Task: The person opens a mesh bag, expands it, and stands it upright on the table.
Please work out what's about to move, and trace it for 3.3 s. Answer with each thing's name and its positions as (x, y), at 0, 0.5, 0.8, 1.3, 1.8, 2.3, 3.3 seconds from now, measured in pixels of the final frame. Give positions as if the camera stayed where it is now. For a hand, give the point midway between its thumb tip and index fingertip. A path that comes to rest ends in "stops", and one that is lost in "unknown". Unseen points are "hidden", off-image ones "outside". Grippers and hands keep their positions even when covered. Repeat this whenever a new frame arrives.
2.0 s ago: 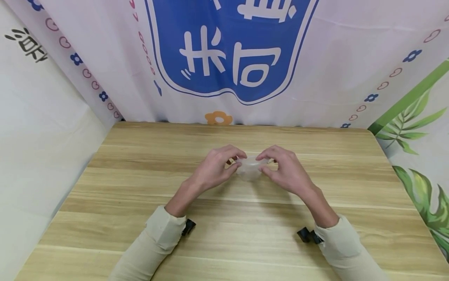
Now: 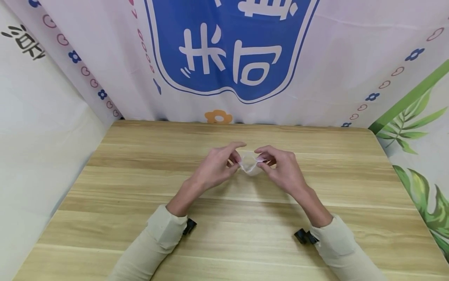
right hand: (250, 158) (258, 159) (260, 158) (255, 157) (259, 160) (258, 164) (259, 164)

